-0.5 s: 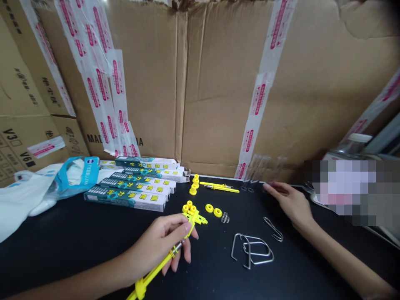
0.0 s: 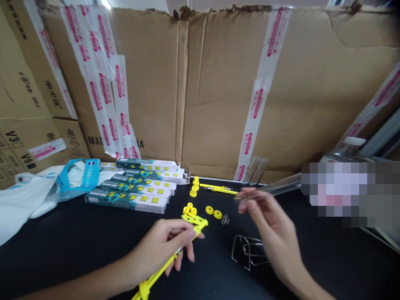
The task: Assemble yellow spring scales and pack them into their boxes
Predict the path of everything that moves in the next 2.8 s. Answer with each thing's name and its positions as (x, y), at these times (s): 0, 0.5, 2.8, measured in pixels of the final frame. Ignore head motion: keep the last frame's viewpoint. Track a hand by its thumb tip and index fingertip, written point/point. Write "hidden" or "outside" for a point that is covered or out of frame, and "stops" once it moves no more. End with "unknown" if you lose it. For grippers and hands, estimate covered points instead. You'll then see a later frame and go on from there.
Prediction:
yellow spring scale rod assembly: (171, 259) (170, 259) (191, 208)
clear plastic tube: (270, 190) (235, 205) (170, 154)
left hand: (200, 230)/(202, 240) (198, 225)/(194, 240) (198, 175)/(198, 172)
right hand: (248, 199)/(244, 196) (221, 220)/(212, 214) (176, 273)/(175, 270)

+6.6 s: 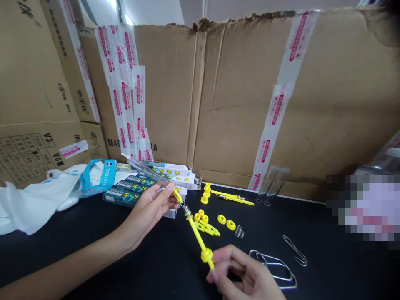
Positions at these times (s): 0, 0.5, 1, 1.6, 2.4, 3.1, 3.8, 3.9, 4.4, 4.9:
yellow spring scale rod assembly: (190, 218) (189, 220) (188, 217) (194, 223) (184, 237) (184, 232) (201, 234) (203, 236) (198, 234) (196, 235)
clear plastic tube: (154, 175) (154, 177) (170, 183) (190, 217) (179, 231) (175, 219) (213, 222) (215, 229) (207, 234) (204, 235)
left hand: (178, 184)/(178, 184) (182, 190)/(180, 191) (196, 211)/(193, 213) (216, 256)/(214, 254) (213, 270)/(208, 255) (203, 240)/(199, 237) (208, 243)/(205, 248) (209, 248)/(204, 255) (199, 241)/(196, 243) (197, 234)/(188, 238)

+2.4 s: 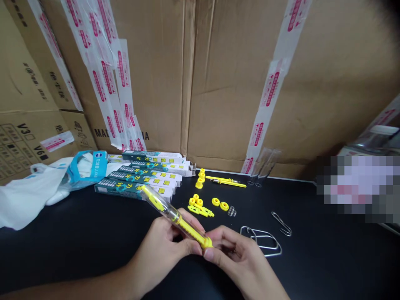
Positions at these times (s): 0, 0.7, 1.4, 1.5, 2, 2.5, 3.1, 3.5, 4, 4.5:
yellow spring scale rod assembly: (179, 220) (178, 215) (195, 216) (197, 218) (193, 217) (191, 218) (189, 217) (189, 219) (189, 219) (191, 222)
clear plastic tube: (173, 216) (168, 204) (206, 205) (208, 210) (201, 216) (198, 217) (194, 216) (192, 219) (193, 218) (193, 222)
left hand: (207, 247)/(202, 235) (196, 222)/(193, 219) (201, 224)/(199, 229) (202, 228)/(198, 235) (193, 223)/(191, 225) (191, 216)/(183, 221) (183, 201)/(187, 214) (175, 196)/(185, 215) (176, 199)/(185, 216) (171, 195)/(192, 221)
right hand: (198, 250)/(201, 250) (208, 256)/(205, 243) (231, 212)/(230, 210) (231, 212)/(230, 211) (237, 203)/(236, 198) (239, 208)/(239, 201) (234, 212)/(236, 208) (233, 213)/(235, 209) (231, 216)/(234, 209) (230, 214)/(233, 211)

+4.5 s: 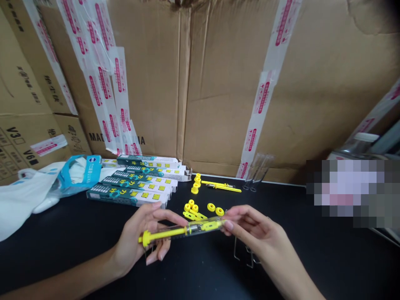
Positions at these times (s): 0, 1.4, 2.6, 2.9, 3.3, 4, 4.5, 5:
yellow spring scale rod assembly: (185, 231) (184, 231) (195, 235) (195, 232) (190, 221) (179, 223) (179, 220) (180, 218)
clear plastic tube: (188, 230) (186, 230) (193, 235) (192, 233) (190, 221) (181, 223) (180, 220) (180, 218)
yellow end cap: (196, 188) (196, 188) (196, 188) (196, 188) (196, 188) (195, 190) (232, 206) (228, 221)
left hand: (165, 202)/(187, 229) (168, 205)/(185, 236) (183, 246)/(189, 229) (186, 241)/(182, 227) (168, 225)/(176, 233) (159, 224)/(166, 226) (161, 217)/(165, 223) (163, 217)/(163, 221)
right hand: (224, 221)/(227, 218) (228, 221)/(220, 210) (225, 225)/(223, 209) (224, 225)/(222, 212) (234, 226)/(228, 200) (193, 190)/(193, 184) (231, 212)/(221, 201) (228, 227)/(225, 222)

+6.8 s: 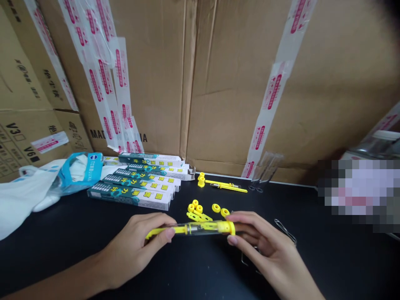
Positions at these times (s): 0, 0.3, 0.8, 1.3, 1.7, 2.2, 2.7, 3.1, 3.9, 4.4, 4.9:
yellow spring scale rod assembly: (187, 229) (183, 240) (180, 242) (184, 244) (187, 243) (193, 220) (197, 213) (199, 217) (201, 220) (195, 219) (188, 220)
clear plastic tube: (190, 229) (187, 240) (184, 241) (189, 244) (191, 243) (203, 222) (207, 215) (205, 218) (204, 221) (199, 221) (191, 223)
yellow end cap: (226, 227) (223, 234) (223, 237) (229, 244) (229, 241) (241, 225) (245, 223) (244, 224) (242, 226) (238, 232) (227, 241)
left hand: (174, 228)/(176, 238) (174, 240)/(187, 236) (174, 231)/(167, 251) (176, 228)/(178, 245) (174, 235)/(180, 239) (154, 205)/(165, 200) (167, 214)/(168, 195) (172, 223)/(176, 204) (171, 218)/(164, 237) (165, 211)/(162, 231) (159, 200)/(168, 209)
right hand: (230, 236)/(227, 222) (226, 243)/(220, 227) (226, 245)/(220, 230) (227, 247)/(230, 239) (220, 247)/(217, 233) (234, 226)/(229, 216) (237, 222)/(233, 212) (236, 227)/(231, 215) (235, 225)/(228, 214) (230, 236)/(220, 218) (228, 248)/(219, 217)

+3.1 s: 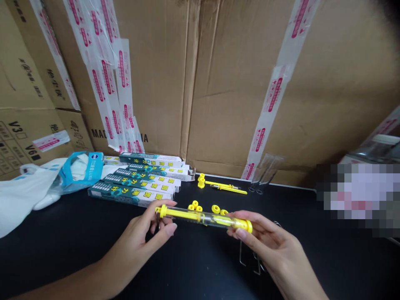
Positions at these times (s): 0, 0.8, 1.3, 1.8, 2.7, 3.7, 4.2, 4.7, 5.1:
yellow spring scale rod assembly: (199, 217) (201, 221) (195, 220) (188, 221) (188, 223) (186, 225) (187, 221) stops
clear plastic tube: (205, 218) (204, 222) (199, 222) (191, 223) (191, 225) (190, 227) (190, 221) stops
yellow end cap: (244, 225) (241, 227) (237, 233) (227, 242) (222, 241) (219, 242) (223, 233) stops
left hand: (172, 223)/(176, 204) (171, 218)/(164, 237) (165, 211)/(162, 231) (159, 201)/(168, 209) (164, 197)/(170, 205) (164, 198)/(170, 201) (161, 197)/(163, 216) (160, 196)/(150, 226) (160, 196)/(149, 228)
right hand: (235, 228)/(231, 216) (235, 226)/(228, 215) (230, 237)/(220, 219) (228, 249)/(219, 218) (222, 255)/(229, 248) (222, 255)/(223, 243) (226, 247)/(226, 231) (230, 235)/(229, 242) (227, 243)/(230, 234)

